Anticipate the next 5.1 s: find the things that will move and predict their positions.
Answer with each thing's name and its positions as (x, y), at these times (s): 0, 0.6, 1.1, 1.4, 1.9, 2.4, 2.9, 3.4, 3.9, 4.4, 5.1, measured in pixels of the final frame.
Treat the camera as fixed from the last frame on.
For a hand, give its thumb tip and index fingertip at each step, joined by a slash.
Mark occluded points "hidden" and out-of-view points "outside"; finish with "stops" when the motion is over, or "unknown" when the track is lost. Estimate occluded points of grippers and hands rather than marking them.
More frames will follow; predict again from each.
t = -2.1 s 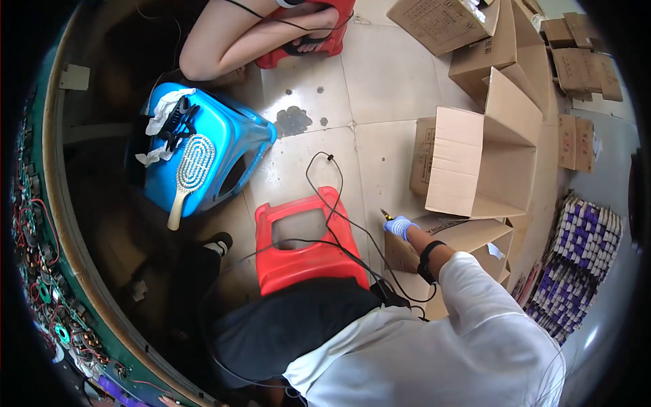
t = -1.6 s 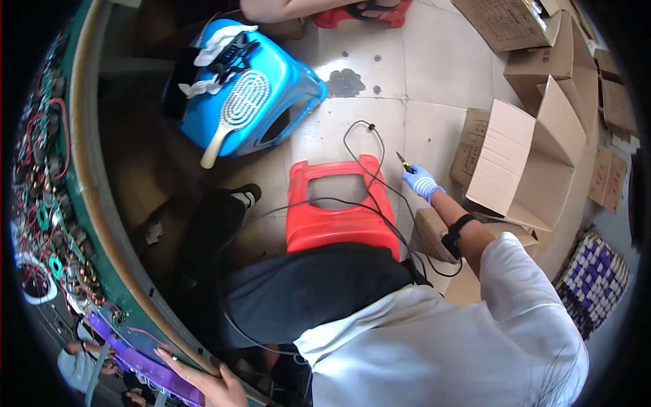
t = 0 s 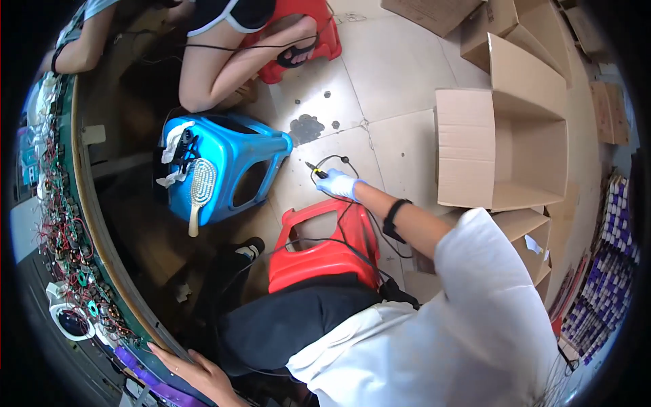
yellow and black pliers: (318, 172) (289, 165) (287, 171) (302, 189) (131, 258) hidden (25, 210) (171, 372) (171, 360) (166, 357) (171, 332)
small motor stator with red wire: hidden hidden hidden hidden hidden (122, 385) (122, 385) (119, 337) (116, 347) (104, 334) hidden
left hand: (184, 355)/(152, 344) (192, 355)/(156, 352) (201, 356)/(165, 352) (202, 349)/(167, 345) (200, 346)/(167, 338) (209, 394)/(197, 386) outside/(196, 406) (124, 338)/(119, 335) (118, 342)/(115, 343) (112, 327)/(104, 317) (134, 362)/(129, 356)
right hand: (316, 188)/(326, 184) (295, 161)/(295, 160) (293, 165)/(296, 166) (312, 197)/(305, 187) (161, 283)/(122, 250) unknown

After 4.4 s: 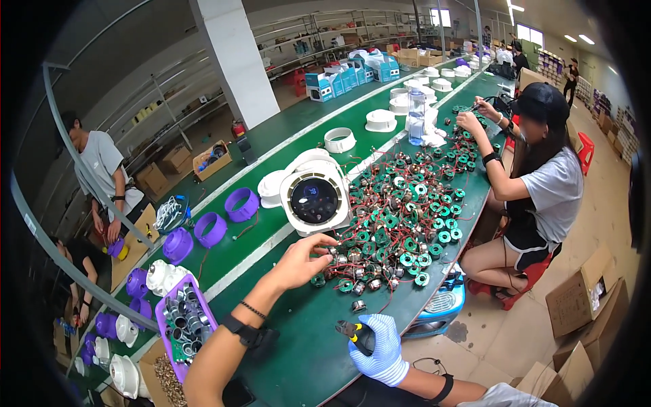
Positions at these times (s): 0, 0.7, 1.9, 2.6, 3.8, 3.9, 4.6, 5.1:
yellow and black pliers: (358, 334) (397, 334) (417, 330) (395, 337) (399, 330) (400, 329) (383, 332) (370, 334)
purple plastic motor housing: (137, 282) (137, 282) (137, 282) (137, 282) (137, 282) (137, 282) (164, 267) (187, 239)
motor stator with green circuit board: hidden (196, 230) (154, 244) (170, 257) hidden hidden hidden hidden
copper-wound motor stator: hidden (139, 230) (139, 230) (139, 230) (139, 230) (139, 230) (156, 260) (178, 226)
left hand: (330, 257)/(332, 244) (196, 236)/(200, 229) (150, 238)/(144, 229) (165, 244)/(166, 246) (296, 235)/(288, 241) (259, 227)/(254, 236) (162, 284)/(159, 282) (165, 258)/(165, 247)
right hand: (350, 345)/(362, 319) (386, 336)/(391, 320) (396, 340)/(399, 327) (377, 342)/(386, 328) (379, 340)/(389, 320) (380, 342)/(388, 321) (393, 352)/(406, 337) (355, 342)/(368, 318)

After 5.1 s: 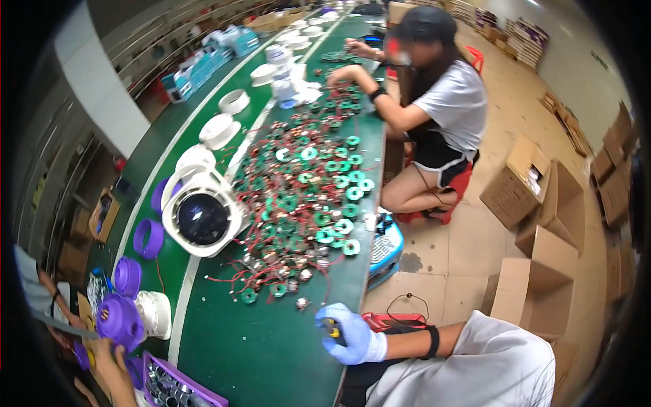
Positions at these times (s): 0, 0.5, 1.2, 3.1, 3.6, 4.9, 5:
yellow and black pliers: (332, 328) (326, 330) (295, 359) (295, 376) (341, 219) (306, 356) (308, 349)
purple plastic motor housing: (120, 321) (226, 362) (250, 356) (218, 356) (212, 358) (161, 289) (170, 273)
copper-wound motor stator: (105, 314) (238, 358) (267, 365) outside (320, 273) hidden hidden
left hand: (117, 351)/(109, 341) (232, 390)/(228, 383) (231, 331)/(211, 315) (212, 320)/(183, 307) (201, 330)/(175, 318) (142, 284)/(143, 305) (146, 278)/(144, 298)
right hand: (323, 341)/(319, 314) (327, 343)/(319, 323) (299, 369)/(299, 372) (321, 389)/(320, 386) (352, 234)/(352, 219) (323, 357)/(296, 343) (324, 356)/(295, 340)

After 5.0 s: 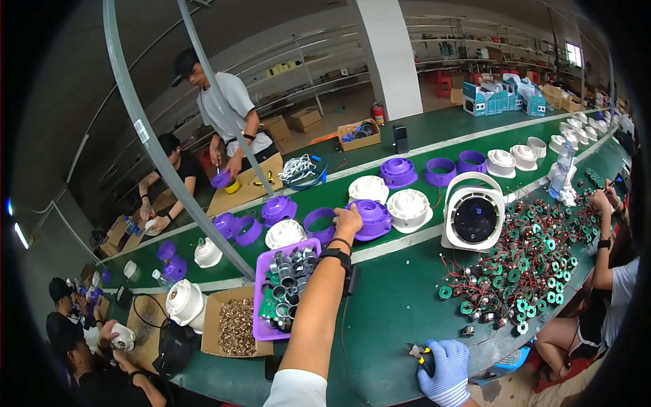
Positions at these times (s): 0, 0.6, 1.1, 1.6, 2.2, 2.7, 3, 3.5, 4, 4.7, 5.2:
yellow and black pliers: (424, 357) (422, 354) (424, 355) (423, 354) hidden hidden hidden hidden (411, 344) (397, 335) (389, 328)
purple plastic motor housing: (370, 220) (382, 209) stops
bunch of green stators with wires: hidden hidden hidden hidden hidden hidden (187, 243) (226, 216) (278, 183) (509, 236) hidden
left hand: (349, 205)/(329, 212) (396, 290)/(394, 278) (368, 237)/(367, 231) (309, 223)/(308, 221) (241, 218)/(245, 218) (229, 207)/(224, 208) (208, 229)/(202, 232) (215, 239)/(211, 241) (259, 170)/(261, 177) (508, 236)/(503, 240) (411, 376)/(420, 369)
right hand: (421, 372)/(428, 344) (425, 365)/(432, 342) (424, 363)/(432, 341) (423, 366)/(431, 342) (422, 375)/(432, 347) (433, 365)/(440, 359) (434, 363)/(443, 365) (427, 359)/(432, 353) (404, 357)/(411, 340) (356, 326)/(363, 305) (410, 240)/(416, 232)

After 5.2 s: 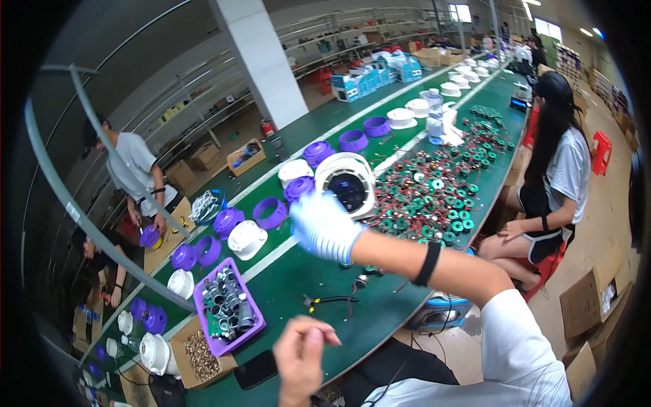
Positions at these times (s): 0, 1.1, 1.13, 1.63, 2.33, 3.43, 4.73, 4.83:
left hand: (325, 329)/(334, 323) (441, 368)/(443, 363) (441, 366)/(443, 361) (443, 359)/(443, 349) (442, 356)/(442, 345) stops
right hand: (301, 227)/(304, 220) (319, 171)/(333, 161) (320, 170)/(335, 160) (327, 164)/(340, 159) (327, 165)/(339, 157) (325, 172)/(333, 162) (331, 171)/(335, 155) (333, 168)/(337, 153)

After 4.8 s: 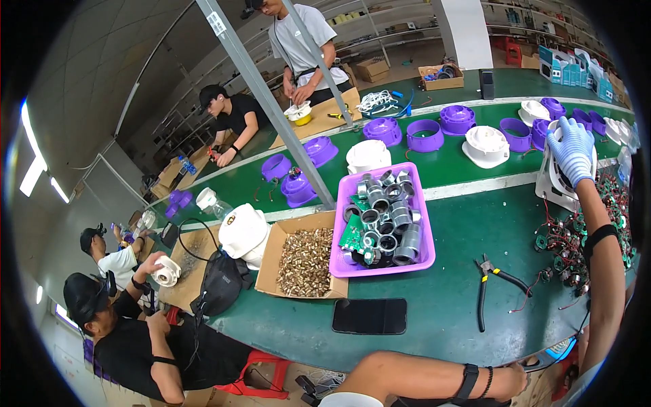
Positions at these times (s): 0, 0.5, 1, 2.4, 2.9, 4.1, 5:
small wired motor part: hidden hidden hidden hidden hidden (355, 135) (622, 196)
left hand: (501, 397)/(514, 384) (514, 392)/(514, 387) (515, 391)/(515, 387) (508, 392)/(516, 386) (497, 344)/(503, 338) (494, 322)/(498, 315) (512, 391)/(519, 388)
right hand: (554, 133)/(562, 121) (556, 129)/(563, 119) (557, 130)/(564, 117) (408, 125)/(411, 117) (383, 134)/(386, 127) (351, 142)/(353, 137) (621, 194)/(625, 191)

